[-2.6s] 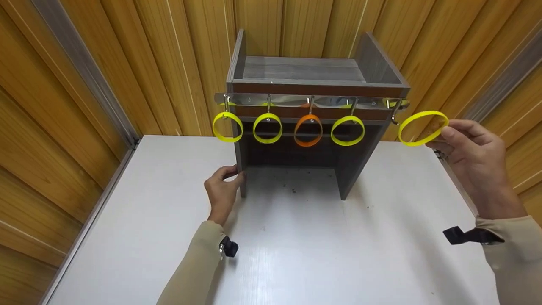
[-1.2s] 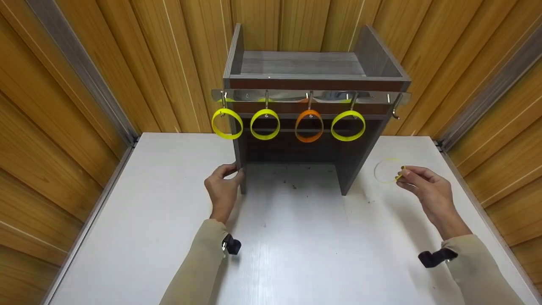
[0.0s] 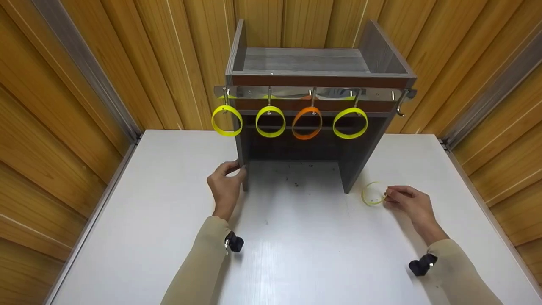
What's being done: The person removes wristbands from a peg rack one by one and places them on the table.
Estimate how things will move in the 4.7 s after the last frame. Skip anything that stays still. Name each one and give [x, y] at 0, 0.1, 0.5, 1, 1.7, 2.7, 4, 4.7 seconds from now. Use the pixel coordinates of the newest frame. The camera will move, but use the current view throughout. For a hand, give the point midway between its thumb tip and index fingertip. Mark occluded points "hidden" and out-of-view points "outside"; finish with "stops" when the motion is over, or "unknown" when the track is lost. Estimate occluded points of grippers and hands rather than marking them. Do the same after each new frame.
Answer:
right hand: [392, 193] [392, 194] [388, 196] [391, 197] [405, 179] [400, 155] [378, 136] [369, 133]

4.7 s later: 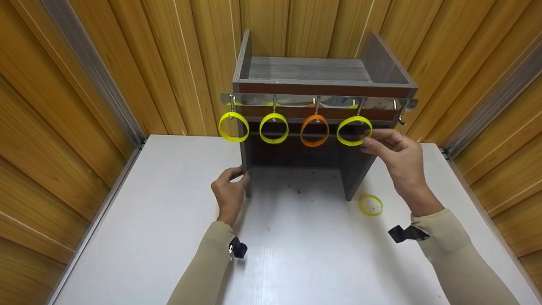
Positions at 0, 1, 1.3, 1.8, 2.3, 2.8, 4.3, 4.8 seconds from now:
yellow wristband: [354, 131] [362, 130] [369, 132] [374, 132] [372, 132] [385, 139] [399, 178] [396, 191]
right hand: [371, 141] [382, 137] [389, 140] [396, 141] [394, 139] [406, 147] [417, 183] [415, 195]

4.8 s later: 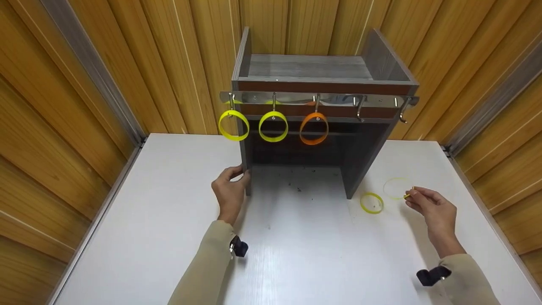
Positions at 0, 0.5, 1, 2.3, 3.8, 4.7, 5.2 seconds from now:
yellow wristband: [397, 189] [396, 196] [396, 201] stops
right hand: [416, 193] [415, 200] [413, 205] [408, 190] [370, 154] [347, 142] [334, 137]

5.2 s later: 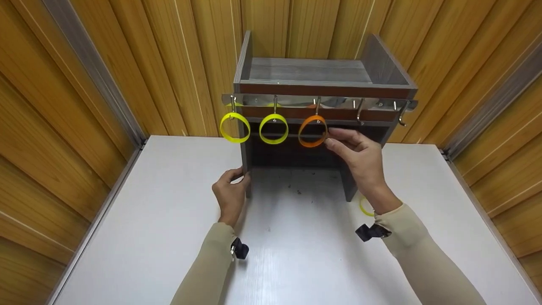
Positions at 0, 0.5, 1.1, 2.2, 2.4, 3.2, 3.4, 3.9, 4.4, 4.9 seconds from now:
orange wristband: [313, 131] [312, 131] [316, 128] [346, 138] [354, 144] [389, 157] [396, 160] [419, 167] [425, 178] [425, 187]
right hand: [334, 140] [326, 139] [331, 134] [362, 144] [372, 150] [405, 165] [413, 169] [435, 176] [441, 185] [442, 194]

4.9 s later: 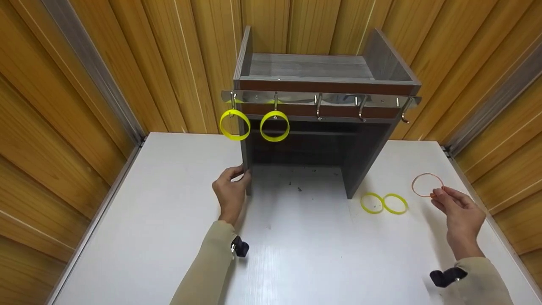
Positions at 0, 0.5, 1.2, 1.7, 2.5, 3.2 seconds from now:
orange wristband: [427, 185] [425, 194] [420, 200] stops
right hand: [444, 191] [441, 200] [433, 206] [434, 211] [436, 195] [418, 173]

